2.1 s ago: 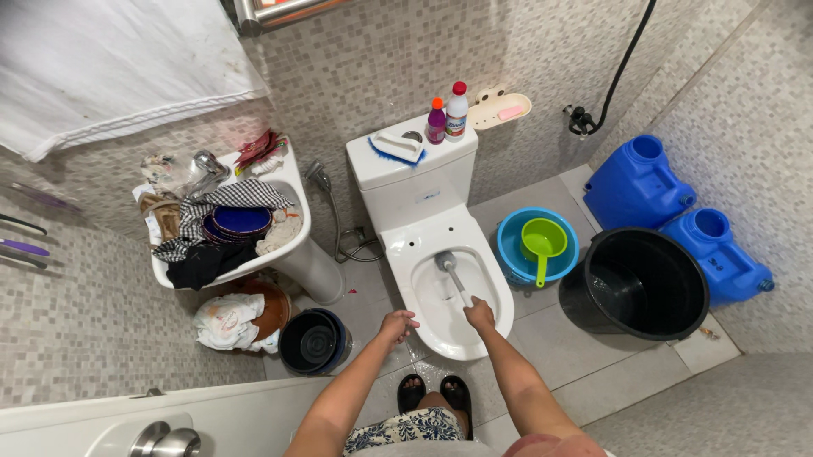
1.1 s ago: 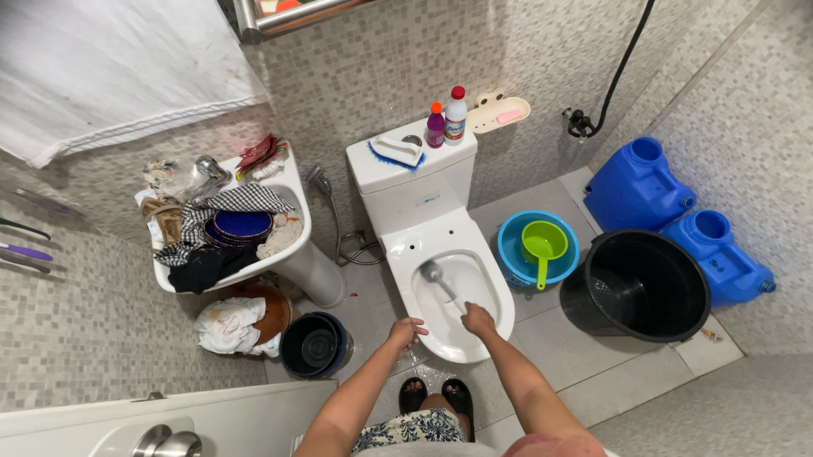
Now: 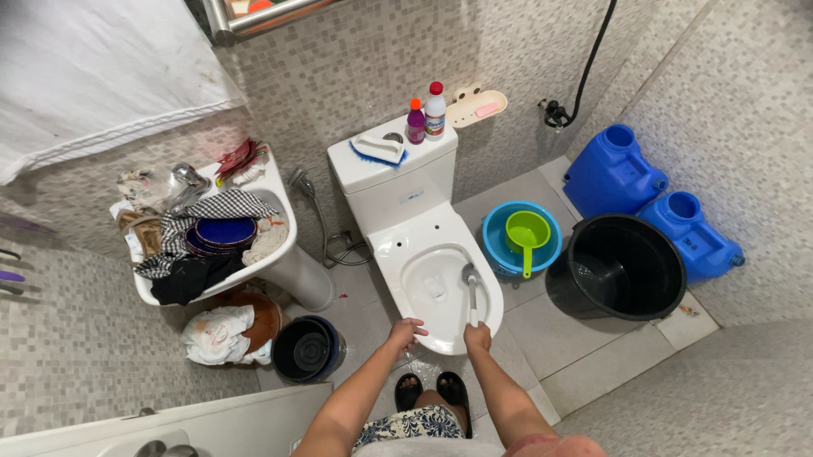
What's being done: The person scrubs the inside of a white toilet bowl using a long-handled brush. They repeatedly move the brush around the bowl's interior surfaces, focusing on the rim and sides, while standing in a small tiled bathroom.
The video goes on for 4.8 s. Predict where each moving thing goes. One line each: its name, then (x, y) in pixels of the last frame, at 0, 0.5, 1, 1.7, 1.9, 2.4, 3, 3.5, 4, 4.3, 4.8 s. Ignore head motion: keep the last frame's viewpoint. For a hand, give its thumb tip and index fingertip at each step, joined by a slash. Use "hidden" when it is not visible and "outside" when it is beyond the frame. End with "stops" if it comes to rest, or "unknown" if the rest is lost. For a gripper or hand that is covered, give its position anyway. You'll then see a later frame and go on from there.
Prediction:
gray long-handled toilet brush: (471, 292) (474, 298) (474, 315) (475, 306) (474, 315) (470, 289) (474, 302) (467, 334) (424, 312) (424, 312) (444, 337)
left hand: (419, 326)/(427, 318) (419, 326)/(428, 319) (419, 326)/(428, 319) (416, 327)/(425, 321) (416, 325)/(425, 318) (419, 328)/(428, 322) (416, 349)/(424, 341) (403, 360)/(410, 349) (402, 354)/(409, 342) (401, 348)/(408, 338) (427, 335)/(434, 331)
right hand: (467, 318)/(480, 316) (464, 322)/(474, 322) (460, 337)/(466, 338) (466, 329)/(481, 325) (461, 338)/(477, 336) (468, 308)/(477, 298) (480, 307)/(482, 303) (486, 336)/(484, 332) (440, 330)/(434, 314) (440, 333)/(433, 313) (459, 351)/(461, 351)

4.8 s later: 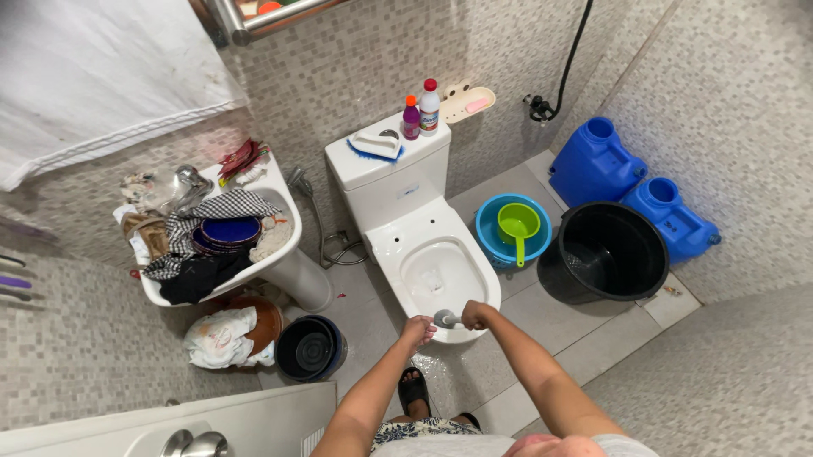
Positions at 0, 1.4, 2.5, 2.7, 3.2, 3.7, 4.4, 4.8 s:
gray long-handled toilet brush: (450, 319) (460, 317) (449, 301) (460, 309) (473, 317) (474, 288) (480, 285) (491, 295)
left hand: (433, 318)/(439, 314) (449, 334)/(449, 329) (448, 319)/(448, 318) (449, 327)/(449, 326) (462, 336)/(460, 330) (474, 304)/(475, 309) (483, 299)/(483, 299) (493, 313)/(502, 319)
right hand: (465, 331)/(466, 331) (485, 305)/(496, 292) (503, 284)/(510, 269) (503, 283)/(511, 269) (499, 285)/(506, 274) (511, 283)/(512, 272) (493, 288)/(494, 280) (484, 313)/(482, 316)

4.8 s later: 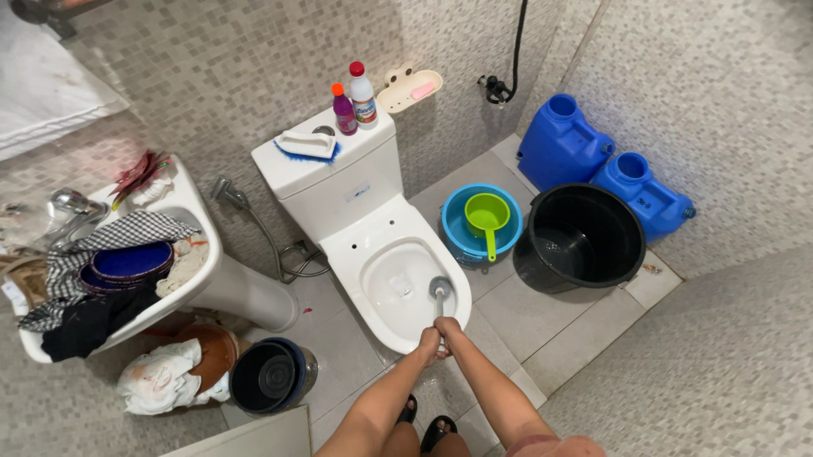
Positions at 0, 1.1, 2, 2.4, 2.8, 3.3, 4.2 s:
gray long-handled toilet brush: (440, 301) (412, 278) (393, 272) (372, 272) (387, 245) (377, 221) (423, 224)
left hand: (442, 321)/(452, 327) (410, 316)/(408, 306) (380, 325)/(375, 316) (368, 323)/(364, 315) (355, 307)/(352, 299) (339, 278)/(338, 271) (376, 267)/(375, 262)
right hand: (433, 322)/(433, 326) (406, 301)/(409, 304) (396, 318)/(407, 294) (394, 303)/(393, 282) (405, 281)/(400, 258) (391, 247)/(390, 234) (446, 252)/(435, 232)

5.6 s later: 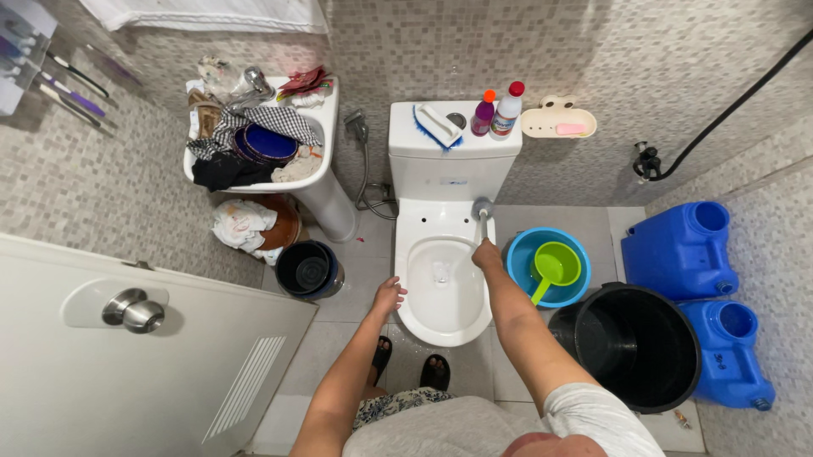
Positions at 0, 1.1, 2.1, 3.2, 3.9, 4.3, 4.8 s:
gray long-handled toilet brush: (484, 223) (449, 258) (437, 249) (412, 238) (414, 300) (413, 288) (413, 283)
left hand: (402, 281)/(401, 272) (398, 290)/(398, 280) (391, 288)/(393, 278) (390, 277)/(391, 267) (405, 299)/(408, 288) stops
right hand: (480, 250)/(484, 237) (453, 294)/(455, 270) (451, 285)/(448, 261) (432, 268)/(422, 247) (447, 335)/(428, 311) (436, 317)/(425, 296) (437, 308)/(426, 291)

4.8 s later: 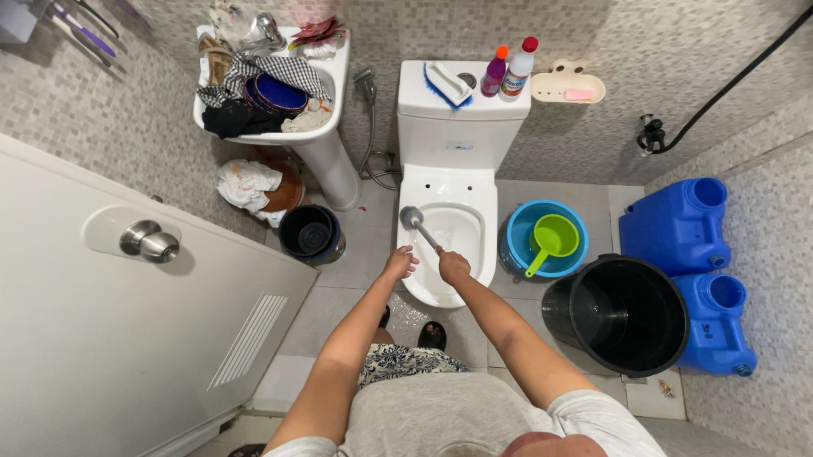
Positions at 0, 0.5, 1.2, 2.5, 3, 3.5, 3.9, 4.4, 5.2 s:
gray long-handled toilet brush: (424, 234) (466, 221) (479, 220) (443, 225) (443, 217) (425, 209) (453, 204) (409, 189) (483, 220)
left hand: (415, 251)/(416, 241) (414, 253)/(415, 243) (407, 251)/(410, 242) (394, 245)/(401, 239) (381, 239)/(389, 235) (375, 239)/(382, 233) (372, 239)/(380, 234) (379, 237)/(387, 231) (397, 238)/(406, 234)
right hand: (447, 258)/(436, 242) (483, 249)/(476, 229) (472, 257)/(483, 233) (448, 268)/(450, 242) (435, 254)/(446, 233) (430, 249)/(433, 225) (443, 237)/(455, 218) (414, 219)/(418, 205) (478, 250)/(489, 238)

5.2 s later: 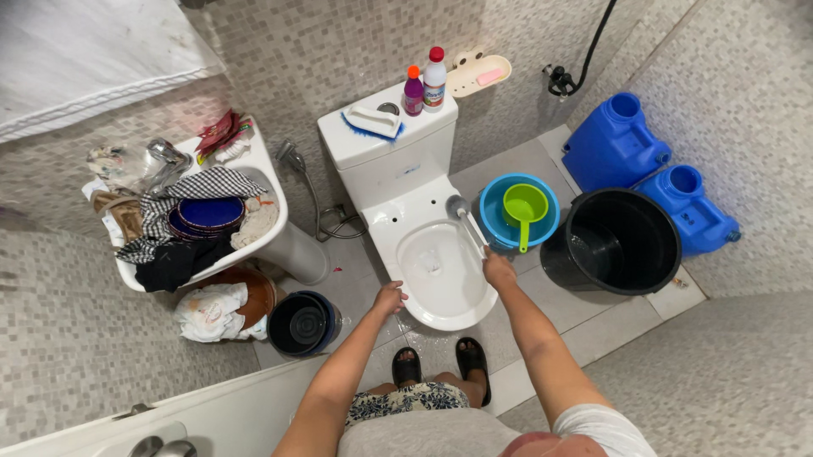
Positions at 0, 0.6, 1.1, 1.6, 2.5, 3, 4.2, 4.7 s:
gray long-handled toilet brush: (470, 226) (502, 284) (486, 247) (490, 258) (475, 262) (484, 288) (428, 299) (400, 258)
left hand: (403, 285)/(407, 276) (438, 300)/(443, 290) (424, 302)/(428, 290) (426, 301)/(430, 290) (426, 304)/(431, 293) (422, 304)/(427, 292) (410, 303)/(414, 290) (389, 300)/(395, 285)
right hand: (481, 255)/(484, 238) (514, 324)/(518, 306) (490, 274)/(494, 259) (497, 289)/(500, 271) (488, 272)/(494, 280) (506, 297)/(504, 295) (437, 319)/(436, 311) (410, 284)/(414, 262)

